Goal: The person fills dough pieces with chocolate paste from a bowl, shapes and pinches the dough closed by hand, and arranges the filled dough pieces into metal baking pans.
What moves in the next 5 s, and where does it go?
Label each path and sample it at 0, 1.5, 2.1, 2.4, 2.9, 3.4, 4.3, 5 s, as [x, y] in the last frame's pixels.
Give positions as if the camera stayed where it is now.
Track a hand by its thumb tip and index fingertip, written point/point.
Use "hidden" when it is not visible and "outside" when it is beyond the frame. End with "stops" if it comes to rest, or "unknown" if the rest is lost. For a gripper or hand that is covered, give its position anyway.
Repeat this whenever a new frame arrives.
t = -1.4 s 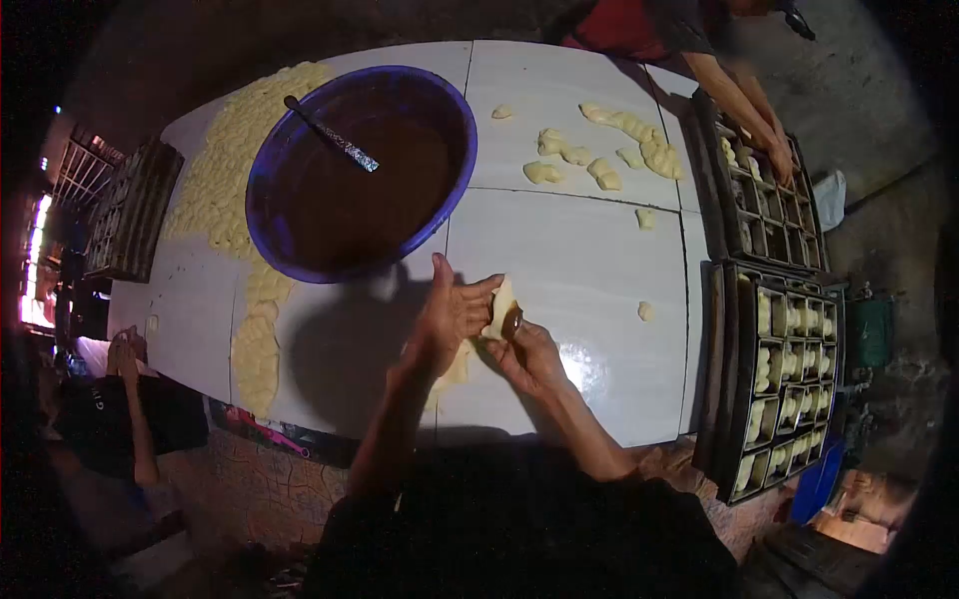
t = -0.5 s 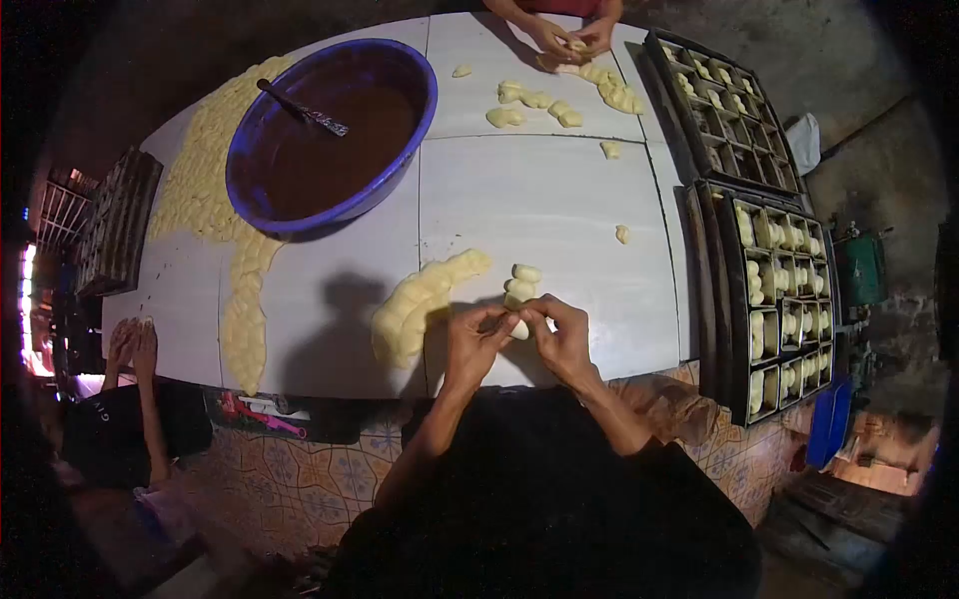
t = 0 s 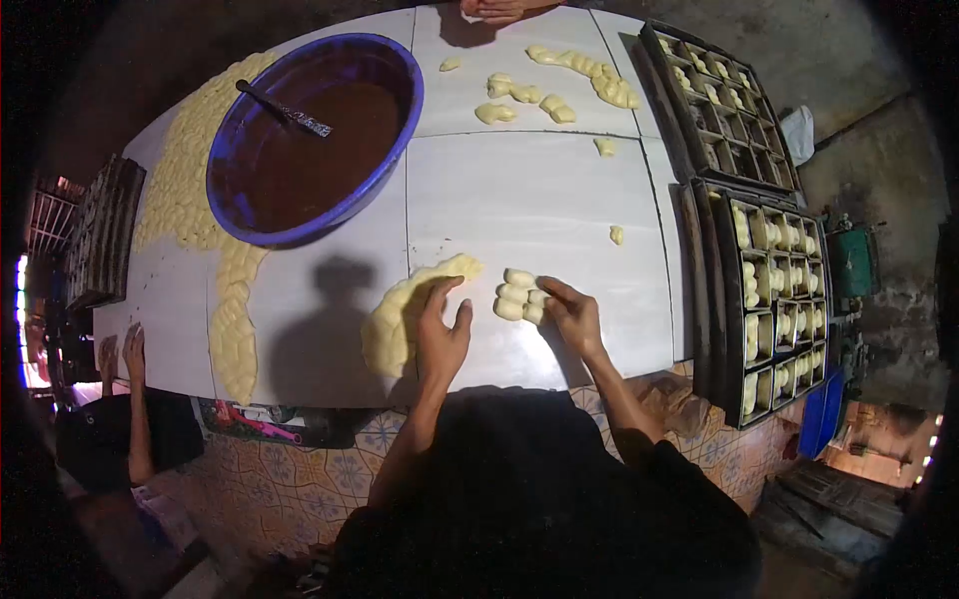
pale dough piece: hidden [512, 305] [482, 306] [487, 301] [487, 311] [366, 139] [491, 291] [528, 337]
left hand: [467, 304]/[461, 278] [493, 296]/[509, 273] [479, 301]/[475, 275] [470, 299]/[435, 257] [479, 308]/[472, 300] [331, 115]/[372, 135] [490, 302]/[485, 275] [506, 346]/[498, 304]
right hand: [550, 299]/[545, 280] [530, 296]/[517, 262] [486, 310]/[476, 288] [489, 300]/[484, 275] [483, 290]/[473, 265] [481, 275]/[490, 201] [503, 297]/[493, 279] [532, 332]/[522, 307]

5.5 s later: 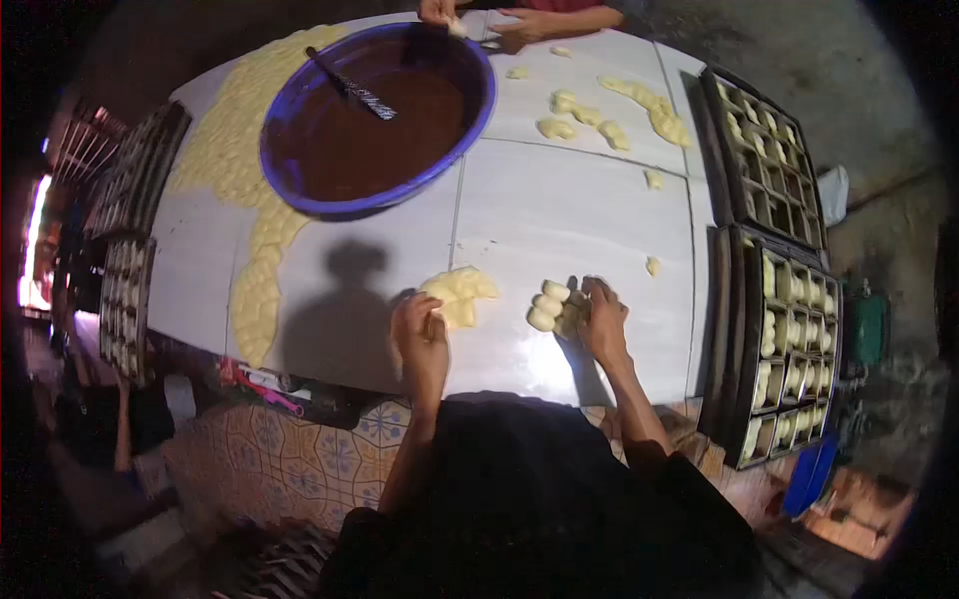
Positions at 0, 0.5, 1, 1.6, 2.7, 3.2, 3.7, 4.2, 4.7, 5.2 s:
pale dough piece: hidden [504, 335] [545, 316] [416, 138] [565, 331] [579, 360] [586, 349] [586, 349] [586, 349] hidden
pale dough piece: hidden hidden hidden hidden hidden hidden [464, 320] [579, 325] [552, 313] [423, 161]
left hand: [440, 316]/[440, 300] [464, 311]/[447, 267] [540, 309]/[538, 301] [427, 98]/[419, 118] [559, 330]/[554, 326] [551, 376]/[549, 329] [446, 325]/[429, 284] [523, 325]/[520, 296] [513, 294]/[538, 288] [420, 100]/[428, 143]
right hand: [584, 305]/[584, 277] [501, 345]/[490, 323] [570, 288]/[550, 279] [565, 284]/[547, 225] [566, 337]/[564, 317] [579, 365]/[590, 332] [478, 328]/[474, 308] [582, 346]/[589, 328] [538, 311]/[530, 270] [549, 266]/[550, 215]

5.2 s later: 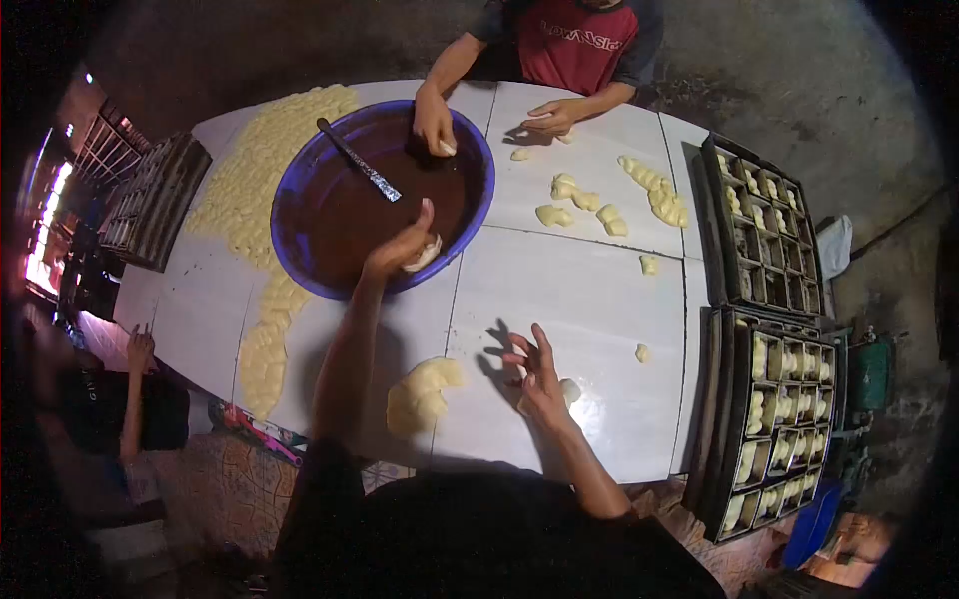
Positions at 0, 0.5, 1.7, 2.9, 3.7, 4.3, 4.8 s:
pale dough piece: [423, 253] [518, 356] [577, 426] hidden hidden hidden hidden
pale dough piece: hidden hidden hidden [520, 409] [453, 287] [530, 403] [533, 456]
left hand: [420, 195]/[428, 233] [493, 355]/[509, 340] [434, 408]/[430, 398] [496, 396]/[500, 392] [422, 246]/[472, 266] [521, 417]/[523, 399] [540, 452]/[533, 449]
right hand: [529, 373]/[536, 318] [525, 370]/[522, 355] [589, 417]/[588, 402] [497, 417]/[496, 382] [528, 354]/[527, 320] [544, 415]/[545, 403] [550, 449]/[554, 432]

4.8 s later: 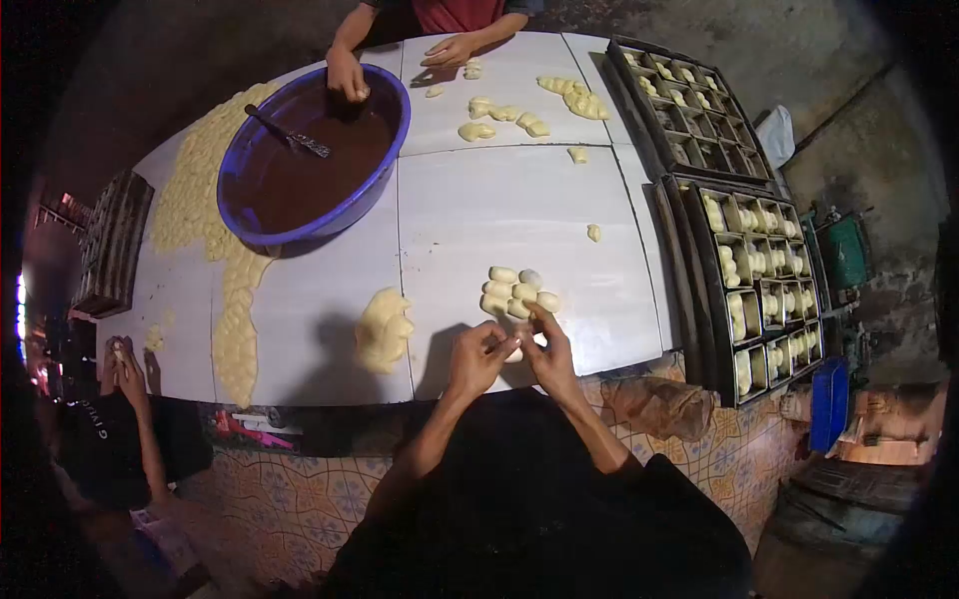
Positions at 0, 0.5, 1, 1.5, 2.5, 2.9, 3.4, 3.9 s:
pale dough piece: [512, 352] [542, 318] stops
pale dough piece: hidden hidden [381, 313] [470, 284] [366, 152] [456, 239] [521, 307] [567, 337]
left hand: [514, 334]/[507, 335] [439, 326]/[436, 315] [386, 329]/[356, 305] [460, 285]/[452, 263] [342, 132]/[368, 152] [440, 233]/[447, 225] [514, 300]/[507, 298] [546, 355]/[532, 309]
right hand: [522, 326]/[522, 311] [564, 289]/[554, 268] [399, 304]/[375, 293] [470, 274]/[462, 256] [474, 227]/[479, 200] [468, 259]/[463, 239] [514, 315]/[511, 297] [564, 344]/[571, 313]

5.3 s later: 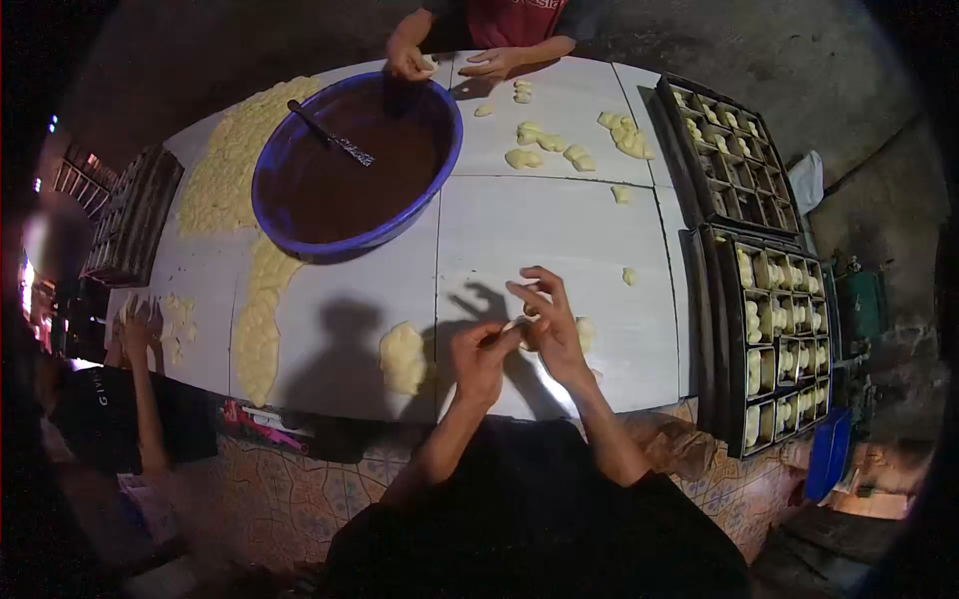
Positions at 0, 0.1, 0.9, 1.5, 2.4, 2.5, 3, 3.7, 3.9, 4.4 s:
pale dough piece: [523, 328] [521, 337] [417, 198] [513, 329] [538, 388] [542, 391] [589, 372] stops
pale dough piece: hidden hidden hidden hidden hidden hidden hidden [411, 356] [467, 353] [529, 334]
left hand: [509, 324]/[516, 320] [498, 319]/[508, 317] [405, 157]/[421, 172] [501, 326]/[491, 280] [535, 372]/[528, 354] [543, 380]/[536, 348] [562, 358]/[577, 370] [409, 366]/[376, 336] [417, 351]/[392, 330] [505, 314]/[521, 309]
right hand: [536, 310]/[513, 288] [507, 331]/[494, 304] [495, 273]/[505, 238] [526, 327]/[521, 311] [539, 377]/[538, 361] [547, 377]/[556, 350] [606, 372]/[601, 350] [420, 358]/[397, 345] [469, 370]/[453, 346] [506, 334]/[502, 290]

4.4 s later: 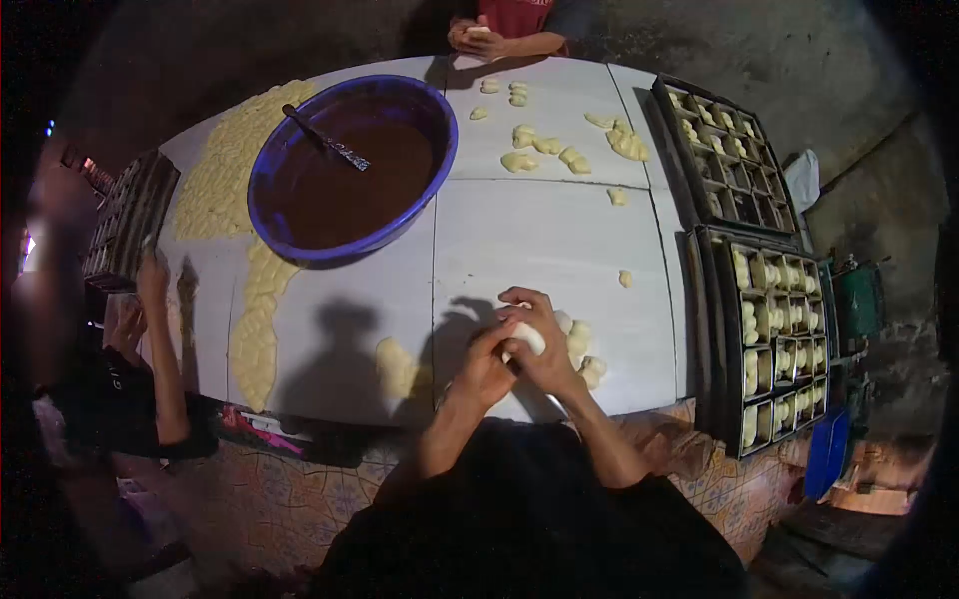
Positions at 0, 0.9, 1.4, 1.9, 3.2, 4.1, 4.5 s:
pale dough piece: [526, 338] [488, 280] [542, 347] [570, 401] hidden [586, 374] [586, 374]
pale dough piece: hidden hidden hidden hidden [497, 345] [488, 346] [399, 181]
left hand: [502, 319]/[518, 313] [431, 250]/[482, 256] [530, 338]/[535, 335] [569, 402]/[570, 367] [440, 374]/[426, 345] [463, 337]/[476, 327] [365, 153]/[406, 173]
right hand: [503, 340]/[499, 295] [511, 283]/[502, 277] [547, 339]/[546, 328] [566, 403]/[559, 373] [511, 366]/[487, 313] [468, 340]/[452, 320] [502, 290]/[495, 244]

